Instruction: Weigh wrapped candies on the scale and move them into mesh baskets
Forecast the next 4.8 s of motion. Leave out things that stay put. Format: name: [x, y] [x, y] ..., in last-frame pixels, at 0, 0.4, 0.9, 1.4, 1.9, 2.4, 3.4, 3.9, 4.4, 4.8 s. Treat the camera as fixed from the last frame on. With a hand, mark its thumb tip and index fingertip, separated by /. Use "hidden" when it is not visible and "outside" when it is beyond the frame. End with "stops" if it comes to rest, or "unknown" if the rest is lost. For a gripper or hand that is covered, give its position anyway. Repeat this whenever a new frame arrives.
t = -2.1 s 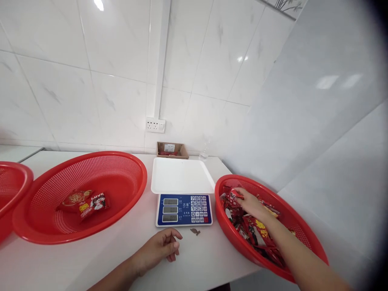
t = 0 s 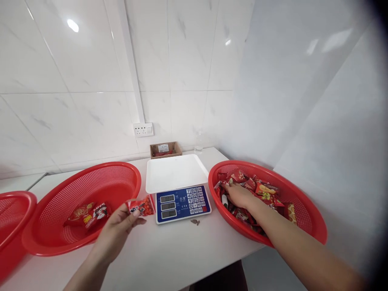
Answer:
small red candy packet with black lettering: [141, 208] [101, 193] [105, 213] stops
red candy packet with white polka dots: hidden hidden [233, 182] [181, 249] [177, 249] [174, 250] [148, 243] [81, 207] hidden hidden
left hand: [140, 209]/[142, 206] [107, 191]/[97, 187] [152, 228]/[153, 215] [180, 242]/[186, 234] [181, 242]/[178, 246] [174, 232]/[171, 248] [157, 238]/[167, 235] [95, 204]/[101, 201] [117, 225]/[125, 215] [127, 209]/[134, 202]
right hand: [229, 194]/[222, 186] [229, 193]/[222, 188] [233, 183]/[229, 181] [188, 246]/[183, 244] [177, 248]/[178, 266] [175, 249]/[173, 266] unknown

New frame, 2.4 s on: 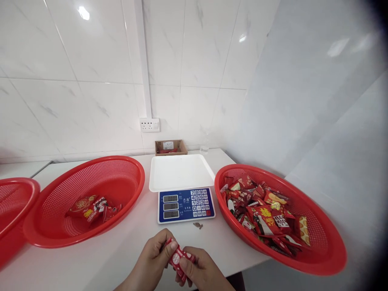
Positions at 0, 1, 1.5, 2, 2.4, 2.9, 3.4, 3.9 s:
red candy packet with white polka dots: [179, 259] [152, 250] [82, 203] hidden hidden hidden hidden hidden
left hand: [178, 238]/[174, 253] [161, 243]/[170, 239] [97, 200]/[104, 196] [118, 222]/[127, 212] [130, 207]/[137, 199] [170, 230]/[177, 229] [169, 230]/[175, 230] [171, 232]/[177, 231]

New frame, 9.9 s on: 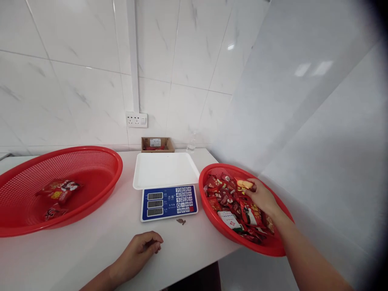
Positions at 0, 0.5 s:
red cracker packet with yellow lettering: [245, 186] [184, 221]
left hand: [161, 244]/[162, 248] [179, 216]/[177, 208]
right hand: [243, 188]/[243, 180] [188, 210]/[182, 191]

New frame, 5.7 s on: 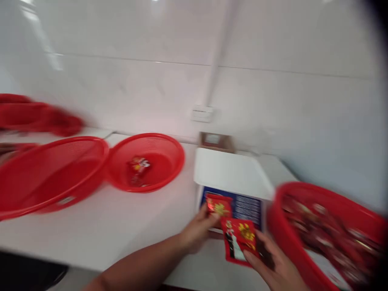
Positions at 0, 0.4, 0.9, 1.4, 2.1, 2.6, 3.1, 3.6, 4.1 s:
red cracker packet with yellow lettering: [219, 208] [227, 223] [228, 226] stops
left hand: [222, 217]/[223, 207] [228, 220]/[226, 213] [231, 224]/[226, 212] [232, 225]/[229, 215] [230, 224]/[227, 213] [229, 223]/[226, 214] [227, 223]/[223, 212] [229, 224]/[226, 214] [230, 225]/[228, 215]
right hand: [259, 249]/[257, 230] [384, 280]/[368, 257] [384, 265]/[368, 256] [365, 263]/[366, 269] [304, 215]/[300, 208] [334, 212]/[329, 208] [318, 214]/[314, 210] [348, 249]/[333, 228] [354, 245]/[337, 233]

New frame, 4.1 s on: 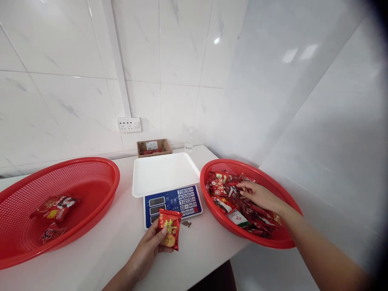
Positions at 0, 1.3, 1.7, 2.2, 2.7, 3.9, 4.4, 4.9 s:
white and green snack packet: [238, 218] [238, 218] [238, 218] [244, 204] [250, 189] [239, 176] stops
right hand: [241, 191]/[234, 187] [237, 205]/[226, 188] [240, 186]/[236, 176] [237, 212]/[222, 198] [252, 186]/[250, 184] [246, 222]/[227, 209] [244, 194]/[240, 186] [244, 195]/[242, 188]

